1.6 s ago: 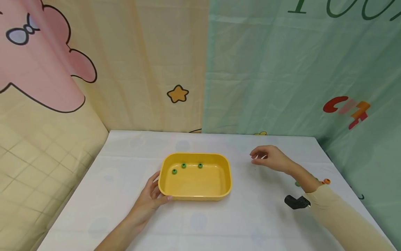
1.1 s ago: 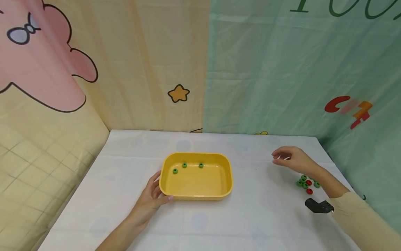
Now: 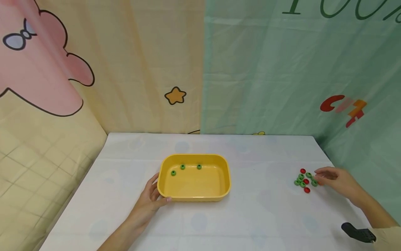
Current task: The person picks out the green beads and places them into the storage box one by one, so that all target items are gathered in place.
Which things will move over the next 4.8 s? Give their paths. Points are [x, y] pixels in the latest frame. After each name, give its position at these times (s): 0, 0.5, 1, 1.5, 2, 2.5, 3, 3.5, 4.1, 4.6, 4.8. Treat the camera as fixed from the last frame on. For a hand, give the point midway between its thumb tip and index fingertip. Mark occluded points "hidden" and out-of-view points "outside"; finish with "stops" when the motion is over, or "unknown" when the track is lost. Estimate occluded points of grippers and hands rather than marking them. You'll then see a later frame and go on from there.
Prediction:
green bead: [315, 183] [315, 183] [313, 184] [313, 182] [307, 176] [293, 167] [276, 163] [258, 157] [238, 154] [219, 152] [212, 152]
right hand: [316, 177] [319, 184] [313, 187] [313, 185] [306, 178] [292, 169] [276, 165] [257, 160] [237, 157] [217, 156] [211, 156]

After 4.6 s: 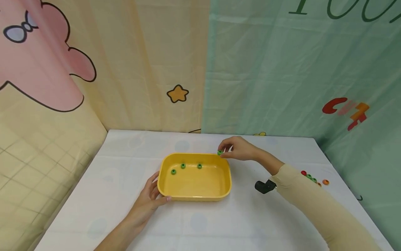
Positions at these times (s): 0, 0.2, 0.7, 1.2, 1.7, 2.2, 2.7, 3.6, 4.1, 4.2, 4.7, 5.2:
green bead: [220, 152] [213, 152] [207, 157] [207, 169] stops
right hand: [218, 155] [212, 156] [205, 156] [210, 156] [224, 155] [243, 154] [263, 154] [305, 158] [320, 168] [320, 169] [315, 179] [313, 181]

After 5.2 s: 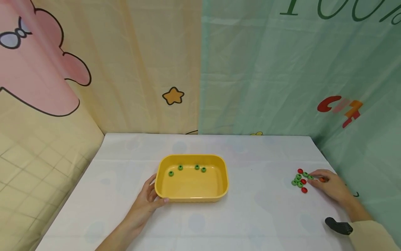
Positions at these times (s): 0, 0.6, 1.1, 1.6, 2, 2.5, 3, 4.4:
green bead: [310, 178] [313, 168] [304, 162] [290, 159] [279, 156] [265, 156] [251, 154] [209, 152]
right hand: [309, 179] [312, 171] [303, 164] [287, 161] [277, 159] [263, 158] [249, 157] [206, 155]

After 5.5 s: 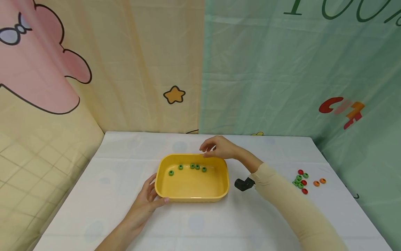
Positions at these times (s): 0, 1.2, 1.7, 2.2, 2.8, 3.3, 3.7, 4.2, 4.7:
right hand: [200, 154] [231, 153] [246, 155] [263, 156] [288, 158] [306, 162] [309, 172] stops

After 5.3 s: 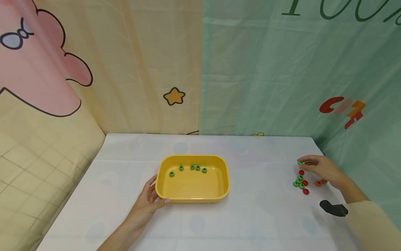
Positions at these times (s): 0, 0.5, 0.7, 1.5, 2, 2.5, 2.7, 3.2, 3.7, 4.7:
green bead: [301, 163] [288, 159] [282, 158] [254, 154] [239, 153] [227, 153] [222, 153] [214, 156] [211, 167] [215, 175]
right hand: [299, 165] [286, 160] [279, 159] [252, 157] [237, 155] [225, 155] [219, 156] [211, 158] [210, 159] [230, 157]

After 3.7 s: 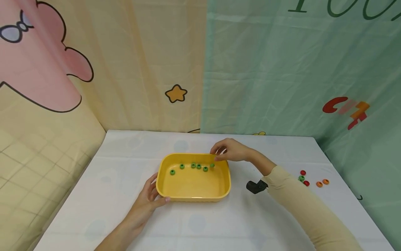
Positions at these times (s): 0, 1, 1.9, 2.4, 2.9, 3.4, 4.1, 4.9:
green bead: [212, 165] [216, 174] stops
right hand: [211, 158] [231, 156] [254, 156] [273, 159] [292, 166] [305, 181] [304, 190] [304, 190]

